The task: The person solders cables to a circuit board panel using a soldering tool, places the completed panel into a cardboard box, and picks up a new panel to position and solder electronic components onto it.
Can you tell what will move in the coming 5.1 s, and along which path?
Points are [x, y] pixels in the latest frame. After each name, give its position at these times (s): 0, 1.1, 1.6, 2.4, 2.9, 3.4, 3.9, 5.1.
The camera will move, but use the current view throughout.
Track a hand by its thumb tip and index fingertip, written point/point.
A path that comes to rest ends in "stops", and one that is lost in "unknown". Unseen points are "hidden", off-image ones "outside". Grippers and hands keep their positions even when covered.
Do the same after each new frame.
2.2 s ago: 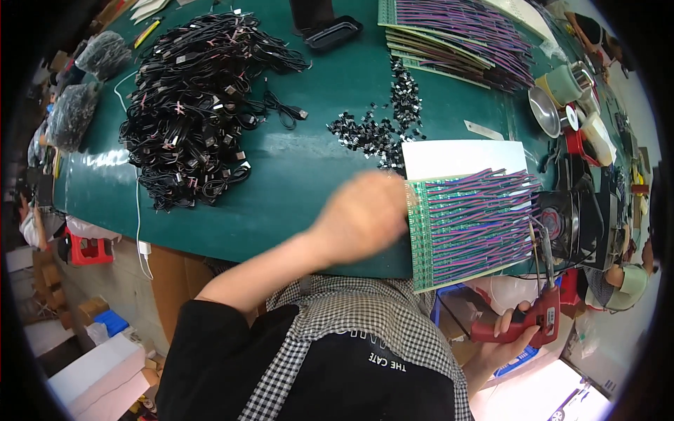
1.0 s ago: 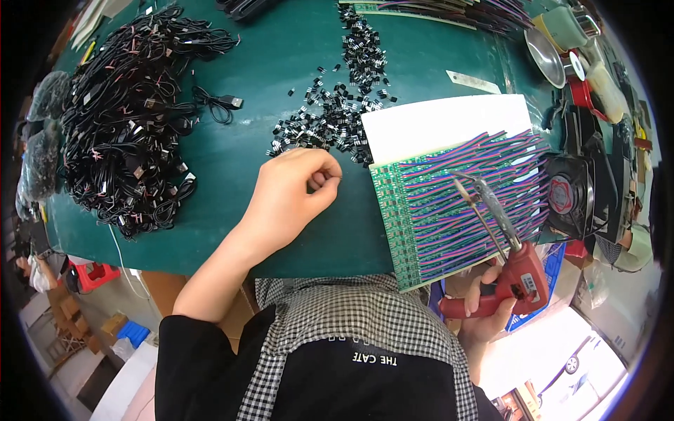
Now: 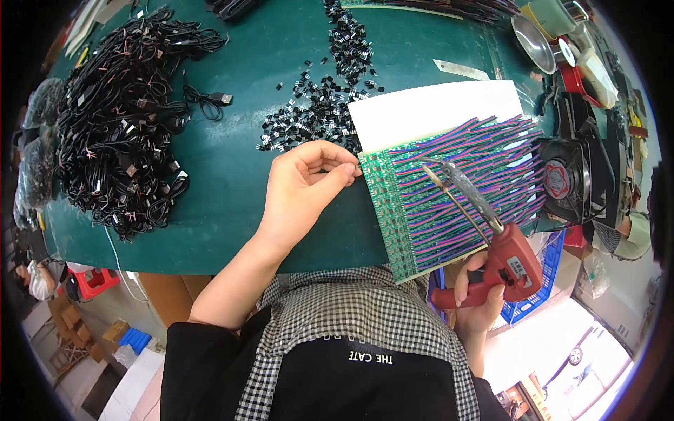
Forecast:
red soldering gun: [510, 259] [471, 262] [470, 266] [482, 271] [571, 327] [571, 313] [504, 275] [487, 262]
small black pin connector: hidden hidden hidden hidden hidden [314, 145] [330, 160] [361, 172]
left hand: [351, 169]/[353, 160] [353, 167]/[347, 156] [356, 166]/[348, 159] [355, 165]/[347, 161] [320, 153]/[316, 135] [310, 152]/[309, 141] [326, 163]/[323, 154] [356, 173]/[355, 164]
right hand: [507, 289]/[488, 240] [449, 298]/[453, 235] [437, 297]/[454, 241] [438, 297]/[452, 250] [567, 335]/[571, 306] [568, 320]/[574, 294] [488, 305]/[483, 256] [470, 294]/[459, 246]

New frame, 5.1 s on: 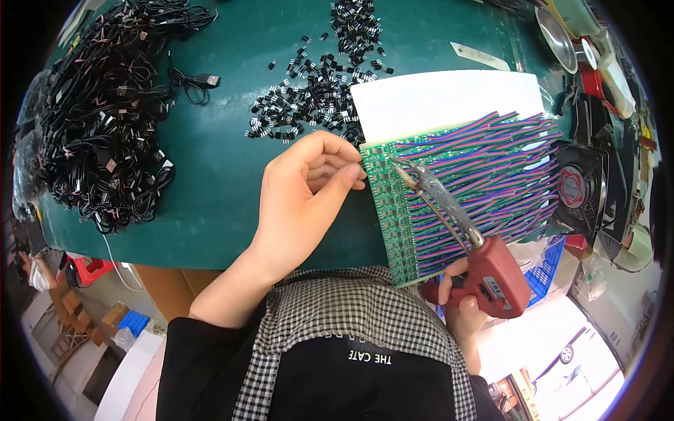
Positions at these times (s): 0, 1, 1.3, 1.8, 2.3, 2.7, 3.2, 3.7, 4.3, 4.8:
red soldering gun: [493, 272] [474, 281] [470, 284] [470, 286] [468, 287] [471, 286] [469, 287] [468, 287] [486, 288] [484, 288]
left hand: [356, 167]/[355, 157] [358, 168]/[353, 155] [357, 168]/[352, 159] [359, 168]/[354, 162] [355, 169]/[352, 165] [357, 169]/[352, 163] [358, 167]/[350, 163] [358, 166]/[350, 164] [297, 153]/[282, 123] [289, 142]/[288, 129]
right hand: [472, 306]/[464, 250] [434, 299]/[445, 260] [427, 297]/[441, 263] [432, 295]/[439, 268] [436, 304]/[443, 270] [427, 307]/[440, 267] [428, 305]/[446, 266] [420, 303]/[452, 259] [463, 322]/[452, 265] [458, 321]/[451, 264]

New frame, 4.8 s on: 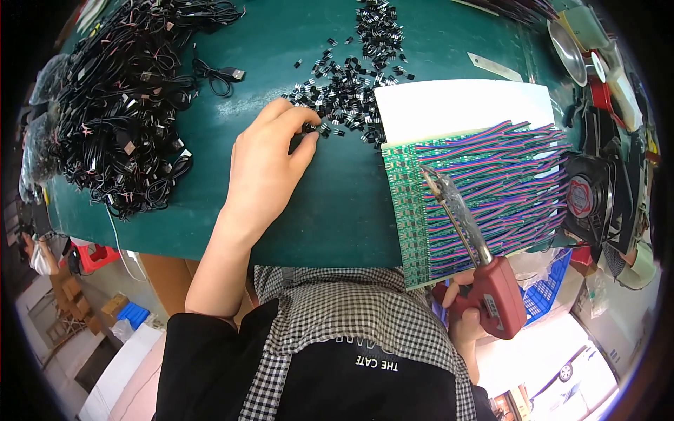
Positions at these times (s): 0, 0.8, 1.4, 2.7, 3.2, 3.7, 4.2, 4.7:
red soldering gun: [495, 292] [448, 278] [467, 281] [488, 292] [481, 292] stops
small black pin connector: [313, 127] [344, 156] [368, 179] [386, 178] stops
left hand: [311, 138]/[311, 126] [332, 186]/[340, 179] [363, 180]/[368, 172] [382, 180]/[367, 154] stops
right hand: [470, 323]/[463, 268] [416, 292]/[439, 247] [436, 297]/[473, 245] [439, 312]/[455, 280] [436, 311]/[457, 266] [436, 312]/[454, 270] [436, 310]/[445, 281] [439, 312]/[455, 271]

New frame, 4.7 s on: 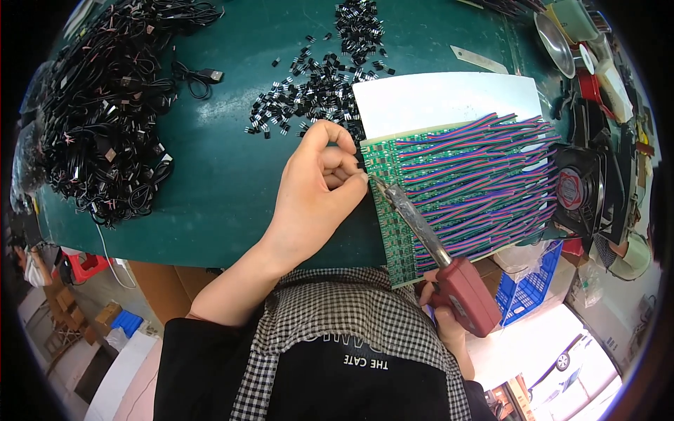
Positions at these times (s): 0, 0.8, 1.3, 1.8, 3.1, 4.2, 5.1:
red soldering gun: [464, 290] [483, 291] [480, 291] [473, 293] [461, 297] [478, 297] [477, 301]
small black pin connector: hidden hidden [302, 131] [367, 189] stops
small black pin connector: hidden hidden hidden hidden hidden [304, 128] [308, 161]
left hand: [361, 177]/[347, 153] [318, 134]/[314, 126] [289, 147]/[286, 139] [366, 191]/[350, 175] [361, 185]/[350, 178] [310, 144]/[302, 123] [302, 161]/[312, 150]
right hand: [427, 310]/[442, 268] [461, 321]/[448, 269] [457, 320]/[449, 268] [437, 310]/[439, 281] [426, 313]/[432, 279] [457, 323]/[444, 274] [452, 327]/[446, 277]

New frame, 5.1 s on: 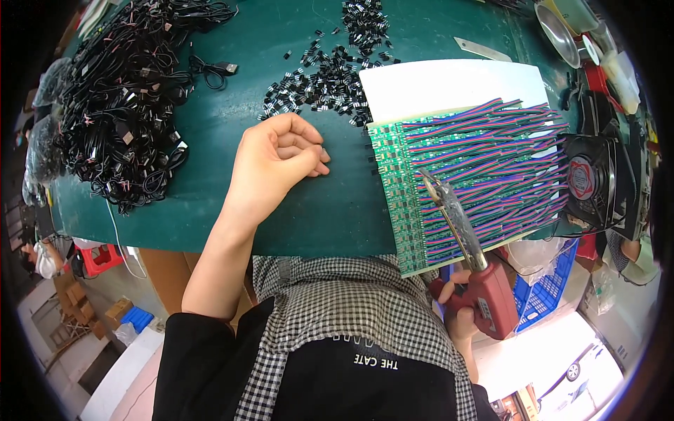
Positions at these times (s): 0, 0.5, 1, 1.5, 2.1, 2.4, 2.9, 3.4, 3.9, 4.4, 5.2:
red soldering gun: [490, 295] [487, 293] [478, 296] [474, 294] [471, 295] [472, 295] [482, 294] [484, 295] [483, 296] [479, 298] [472, 296]
small black pin connector: [319, 147] [373, 196] [378, 184] stops
small black pin connector: hidden hidden hidden hidden hidden hidden hidden [281, 119] [372, 191] [385, 196] [385, 193]
left hand: [313, 147]/[322, 137] [364, 194]/[364, 190] [372, 186]/[369, 179] [373, 182]/[364, 177] [372, 182]/[362, 179] [372, 183]/[362, 180] [374, 182]/[364, 179] [280, 126]/[269, 117] [359, 189]/[364, 180] [378, 195]/[366, 174] [377, 191]/[364, 170]
right hand: [464, 321]/[458, 270] [461, 318]/[456, 270] [440, 308]/[445, 281] [441, 314]/[441, 283] [432, 311]/[440, 284] [432, 308]/[439, 282] [457, 318]/[451, 272] [458, 319]/[453, 271] [456, 320]/[457, 272] [443, 308]/[446, 285] [437, 316]/[440, 285]

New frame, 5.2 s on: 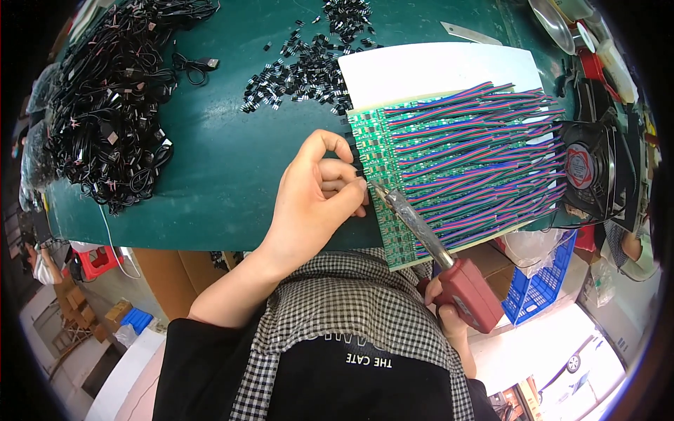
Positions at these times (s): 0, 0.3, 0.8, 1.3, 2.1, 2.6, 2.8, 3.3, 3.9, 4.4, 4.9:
red soldering gun: [467, 290] [466, 294] [467, 294] [488, 294] [481, 296] [483, 297] [483, 296] [480, 299] [468, 296] stops
small black pin connector: hidden hidden hidden hidden [300, 162] [372, 216] [371, 206] [367, 198] stops
right hand: [430, 312]/[433, 279] [427, 309]/[431, 289] [426, 310]/[438, 277] [466, 323]/[449, 272] [458, 330]/[449, 275] [459, 326]/[444, 275] [460, 326]/[445, 275] [453, 321]/[441, 283] [430, 313]/[435, 290] [430, 313]/[435, 285] [430, 310]/[438, 282]

